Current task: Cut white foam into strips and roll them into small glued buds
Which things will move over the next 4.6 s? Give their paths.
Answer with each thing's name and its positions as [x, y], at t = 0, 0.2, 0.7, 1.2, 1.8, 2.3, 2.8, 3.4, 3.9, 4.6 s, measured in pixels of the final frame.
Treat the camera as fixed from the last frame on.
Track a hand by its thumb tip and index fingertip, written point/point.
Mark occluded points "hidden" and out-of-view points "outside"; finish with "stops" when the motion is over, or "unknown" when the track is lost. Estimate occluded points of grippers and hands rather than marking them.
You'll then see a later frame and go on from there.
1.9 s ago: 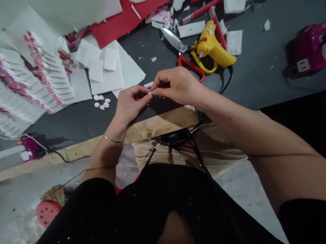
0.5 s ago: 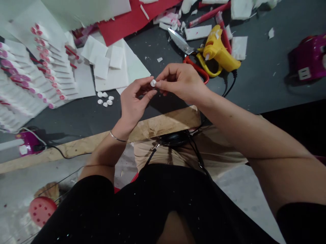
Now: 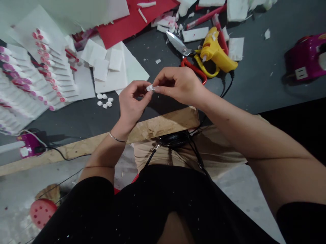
small white foam bud: [150, 88] [150, 89] [151, 87] [149, 86] [149, 85] [151, 87] [152, 88] [150, 87] [149, 87] [140, 83]
left hand: [154, 91]/[151, 87] [156, 93]/[151, 88] [155, 94]/[154, 85] [153, 91]/[153, 85] [150, 89]/[152, 81] [152, 89]/[150, 86] [154, 89]/[149, 90] [153, 89]/[151, 86] [152, 88]/[150, 90] [142, 76]/[137, 88]
right hand: [150, 92]/[152, 89] [149, 91]/[153, 90] [149, 87]/[153, 88] [148, 89]/[151, 89] [146, 87]/[152, 86] [149, 88]/[153, 86] [150, 89]/[151, 88] [148, 89]/[154, 86] [152, 87]/[153, 90] [204, 73]/[216, 45]

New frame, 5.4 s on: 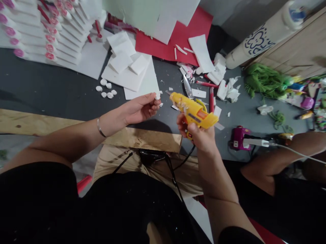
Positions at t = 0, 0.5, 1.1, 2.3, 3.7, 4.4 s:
small white foam bud: [158, 96] [157, 97] [157, 97] [159, 99] [164, 110] [164, 110]
yellow hot glue gun: [195, 114] [185, 114] [185, 115] [186, 116] [195, 99] [183, 103]
left hand: [160, 92]/[155, 98] [159, 91]/[154, 99] [161, 93]/[154, 99] [162, 95]/[153, 101] [168, 108]/[160, 111] [166, 108]/[159, 111]
right hand: [187, 124]/[180, 119] [174, 124]/[174, 120] [174, 126]/[174, 122] [176, 124]/[175, 125] [174, 107]/[181, 105] [166, 111]/[174, 110]

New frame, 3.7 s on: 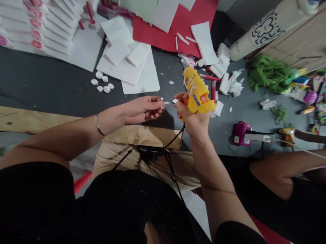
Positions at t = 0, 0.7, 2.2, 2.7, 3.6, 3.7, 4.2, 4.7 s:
yellow hot glue gun: [198, 93] [185, 97] [185, 94] [195, 89] [176, 93] stops
left hand: [169, 103]/[159, 106] [166, 103]/[159, 106] [171, 108]/[160, 109] [170, 103]/[159, 107] [170, 113]/[162, 112] [171, 117]/[163, 111] [171, 113]/[163, 111] [171, 116]/[166, 111]
right hand: [175, 102]/[182, 100] [167, 106]/[175, 105] [168, 105]/[172, 101] [177, 98]/[186, 96] [161, 109]/[163, 111] [163, 107]/[164, 111] [167, 108]/[162, 111] [165, 110]/[164, 113]

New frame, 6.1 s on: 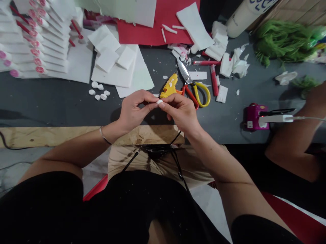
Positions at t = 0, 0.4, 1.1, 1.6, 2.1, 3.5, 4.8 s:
small white foam bud: [160, 102] [159, 99] [159, 98] [158, 104] [97, 91] hidden hidden
yellow hot glue gun: [171, 87] [171, 87] [171, 87] [171, 87] [171, 87] [170, 96] [163, 91]
left hand: [162, 106]/[157, 105] [162, 103]/[153, 105] [159, 100]/[154, 102] [163, 110]/[156, 104] [101, 92]/[93, 90] [110, 99]/[92, 71] [144, 66]/[147, 61]
right hand: [156, 104]/[160, 105] [157, 101]/[159, 102] [158, 99]/[160, 101] [157, 96]/[161, 107] [181, 81]/[178, 88] [171, 107]/[171, 94] [190, 53]/[191, 43]

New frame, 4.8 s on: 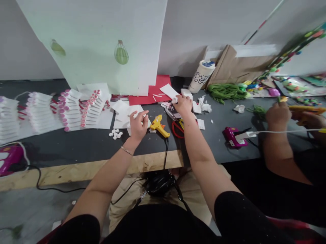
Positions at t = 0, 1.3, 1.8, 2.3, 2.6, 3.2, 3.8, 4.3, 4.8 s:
yellow hot glue gun: [159, 126] [159, 126] [159, 126] [159, 126] [159, 126] [158, 125] [189, 111] [195, 113] [195, 113]
folded white foam sheet: [170, 92] [167, 116] [172, 107] [177, 98] [162, 110] [143, 112] [151, 118] [147, 129] [148, 116]
scissors with red and yellow handles: [175, 121] [175, 121] [175, 121] [175, 121] [175, 121] [175, 121] [175, 121] [180, 122] [192, 118]
left hand: [148, 115]/[149, 112] [153, 118]/[153, 117] [151, 117]/[149, 118] [151, 118]/[142, 111] [152, 119]/[145, 110] [133, 109]/[133, 105] [146, 116]/[142, 113] [132, 134]/[137, 125] [139, 116]/[142, 112]
right hand: [175, 103]/[174, 98] [166, 110]/[177, 109] [172, 86]/[185, 97] [182, 77]/[189, 91] [166, 85]/[174, 99] [156, 130]/[159, 124] [185, 116]/[190, 112] [182, 129]/[178, 123] [176, 127]/[175, 118]

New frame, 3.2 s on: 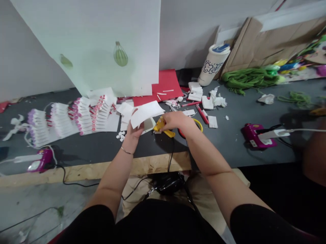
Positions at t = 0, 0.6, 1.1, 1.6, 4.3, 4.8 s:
yellow hot glue gun: [162, 126] [197, 108] [204, 112] stops
folded white foam sheet: [147, 113] [153, 120] [149, 131] [151, 117] [190, 127] [181, 131]
scissors with red and yellow handles: [190, 126] [190, 126] [188, 123] [204, 121] [240, 115] [216, 110]
large white board with green drawings: [99, 44] [99, 44] [99, 44] [99, 44] outside outside
left hand: [137, 110]/[137, 106] [148, 117]/[145, 114] [136, 136]/[140, 127] [142, 118]/[145, 113] [89, 44]/[65, 15] [148, 80]/[145, 68]
right hand: [161, 130]/[164, 123] [193, 114]/[198, 109] [189, 128]/[186, 122] [179, 129]/[180, 117] [195, 124]/[201, 118] [178, 127]/[182, 115]

